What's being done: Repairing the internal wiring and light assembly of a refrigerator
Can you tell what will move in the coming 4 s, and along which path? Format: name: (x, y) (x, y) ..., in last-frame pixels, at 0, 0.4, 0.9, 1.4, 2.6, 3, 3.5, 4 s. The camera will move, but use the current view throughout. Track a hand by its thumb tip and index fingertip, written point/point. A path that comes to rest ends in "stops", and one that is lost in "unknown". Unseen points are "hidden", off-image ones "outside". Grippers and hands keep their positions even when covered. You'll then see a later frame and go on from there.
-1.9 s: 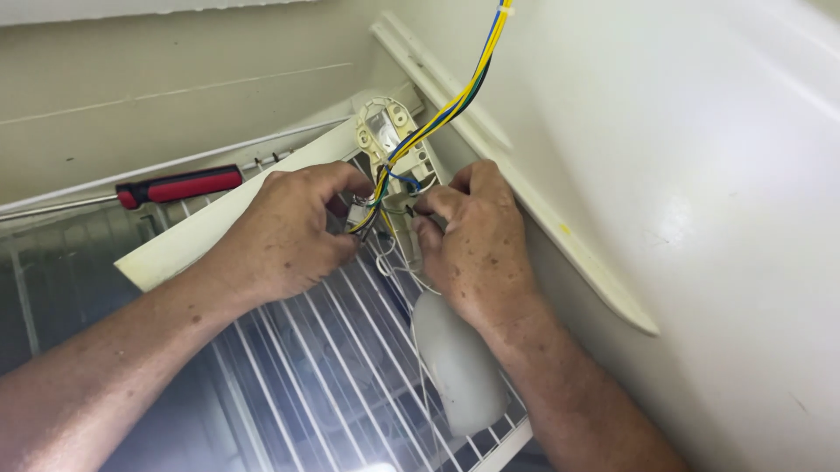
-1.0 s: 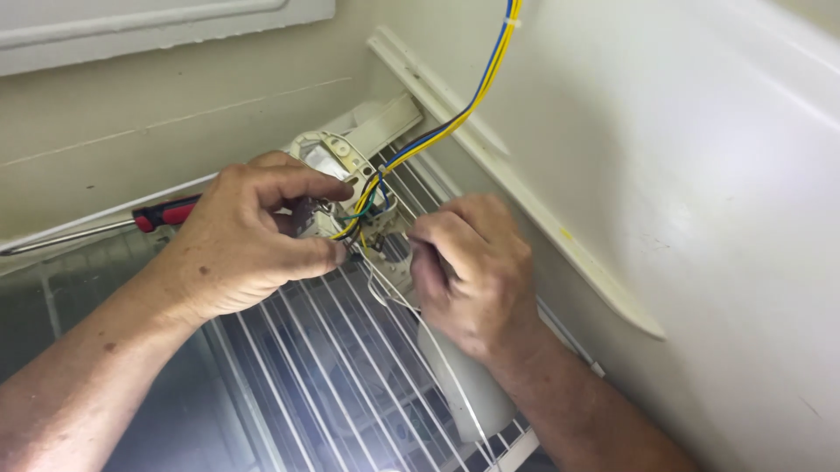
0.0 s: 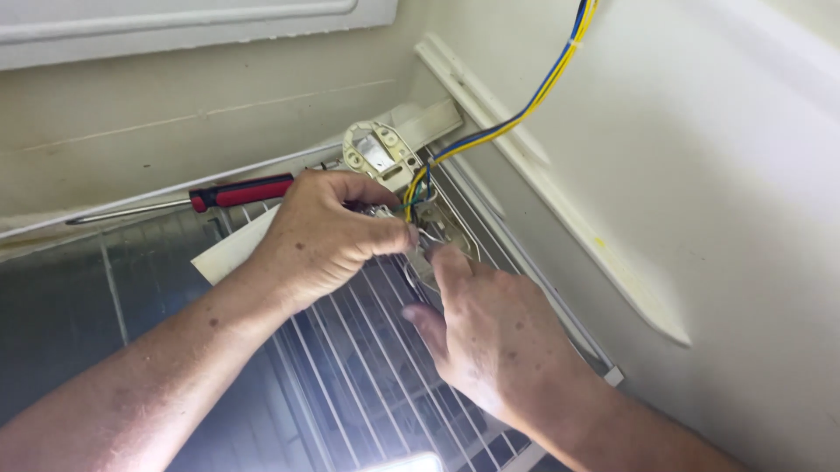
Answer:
cream oval light and thermostat assembly with colored wires: (409, 203) (405, 213) (425, 246) (420, 260) (415, 270) (414, 266) (416, 253) (418, 251)
thin white capillary wire: (440, 244) (577, 309) (631, 367) (462, 294) (474, 311) (473, 294) (484, 286) (487, 285)
left hand: (413, 240)/(403, 220) (438, 246)/(416, 229) (440, 242)/(414, 239) (448, 253)/(405, 266) (459, 234)/(421, 254) (453, 218)/(420, 248) (450, 215)/(420, 253) (445, 215)/(419, 256)
right hand: (404, 312)/(441, 275) (439, 294)/(434, 294) (458, 319)/(472, 325) (462, 311)/(455, 316) (450, 319)/(461, 305) (457, 301)/(464, 291) (467, 300)/(478, 289) (469, 296)/(486, 287)

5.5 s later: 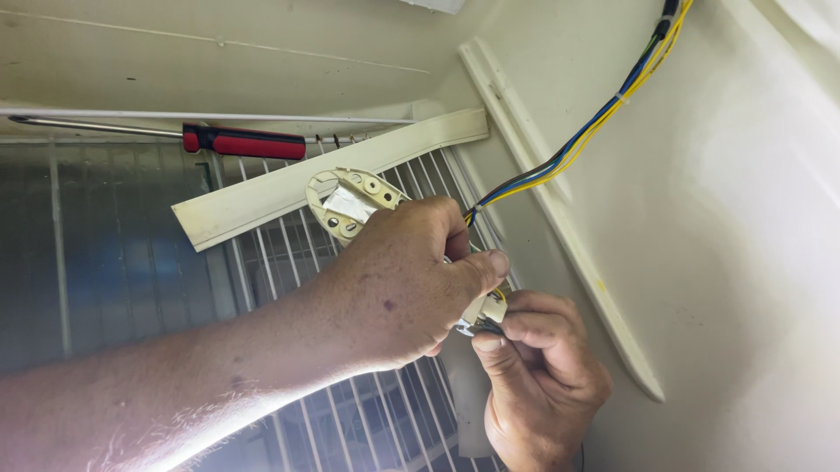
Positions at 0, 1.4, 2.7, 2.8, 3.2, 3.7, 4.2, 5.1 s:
thin white capillary wire: (495, 329) (503, 320) (500, 325) (501, 325) (507, 322) (514, 323) (506, 318) (508, 313)
left hand: (503, 255)/(461, 276) (500, 254)/(461, 277) (501, 266)/(455, 282) (504, 267)/(456, 280) (499, 251)/(459, 273) (495, 249)/(459, 279) (490, 250)/(455, 273) (488, 246)/(452, 280)
right hand: (483, 335)/(503, 336) (488, 322)/(505, 327) (487, 328)/(501, 329) (487, 326)/(504, 327) (497, 329)/(507, 318) (510, 327)/(509, 321) (503, 322)/(502, 312) (509, 322)/(505, 312)

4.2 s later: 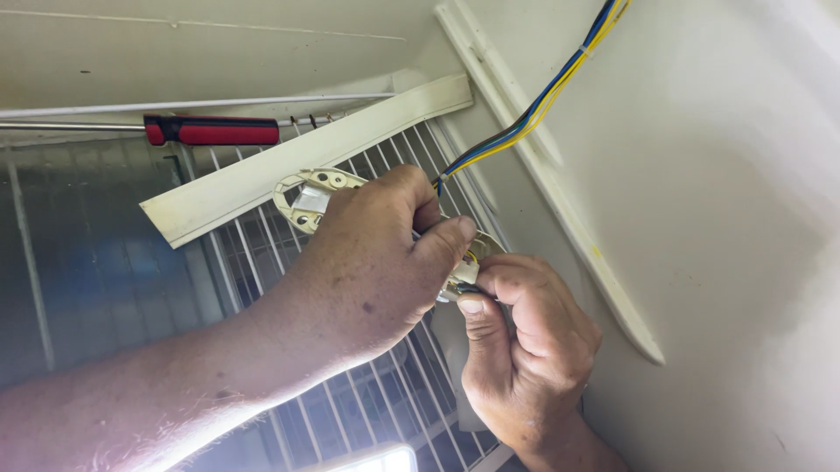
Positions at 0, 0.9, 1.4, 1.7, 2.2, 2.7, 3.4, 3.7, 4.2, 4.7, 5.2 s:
cream oval light and thermostat assembly with colored wires: (404, 239) (407, 244) (404, 238) (393, 228) (387, 221) (388, 223) (410, 228) (408, 226) (406, 223) (405, 222) (419, 230)
thin white capillary wire: (482, 292) (482, 287) (480, 284) (473, 281) (484, 278) (482, 275) (482, 267) (484, 263) (476, 265) (460, 271) (475, 248)
left hand: (465, 222)/(429, 249) (463, 219)/(426, 257) (468, 220)/(425, 253) (468, 222)/(428, 241) (469, 217)/(429, 239) (472, 211)/(423, 246) (460, 190)/(434, 232) (451, 195)/(428, 232) (448, 198)/(424, 234) (449, 213)/(416, 226) (397, 230)/(406, 217)
right hand: (477, 296)/(478, 286) (481, 296)/(481, 286) (477, 289)/(482, 279) (471, 285)/(476, 277) (475, 285)/(484, 277) (477, 285)/(487, 276) (476, 274)/(485, 259) (473, 269)/(482, 268) (457, 264)/(481, 274) (464, 268)/(471, 267) (498, 237)/(506, 243)

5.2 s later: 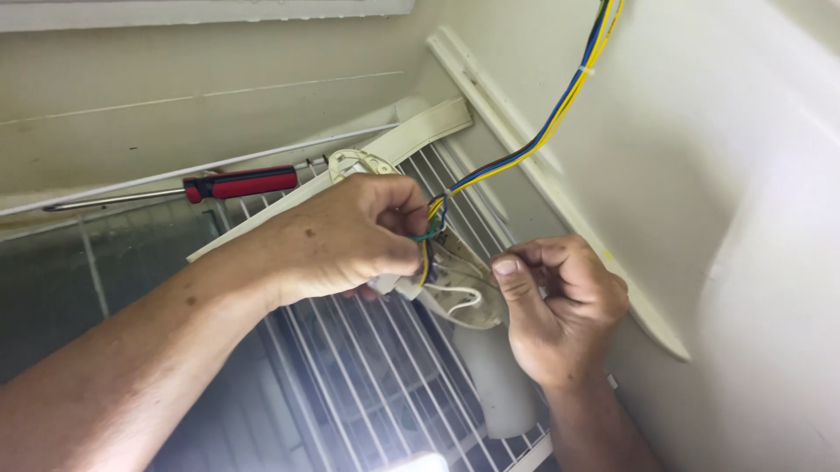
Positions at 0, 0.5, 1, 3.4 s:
cream oval light and thermostat assembly with colored wires: (430, 258) (457, 278) (515, 331) (433, 305)
thin white capillary wire: (486, 269) (477, 252) (580, 394) hidden
left hand: (410, 260)/(417, 248) (450, 313)/(423, 258) (470, 341)/(464, 285) (369, 330)/(395, 286)
right hand: (506, 257)/(516, 261) (489, 254)/(515, 272) (584, 434)/(632, 370) unknown

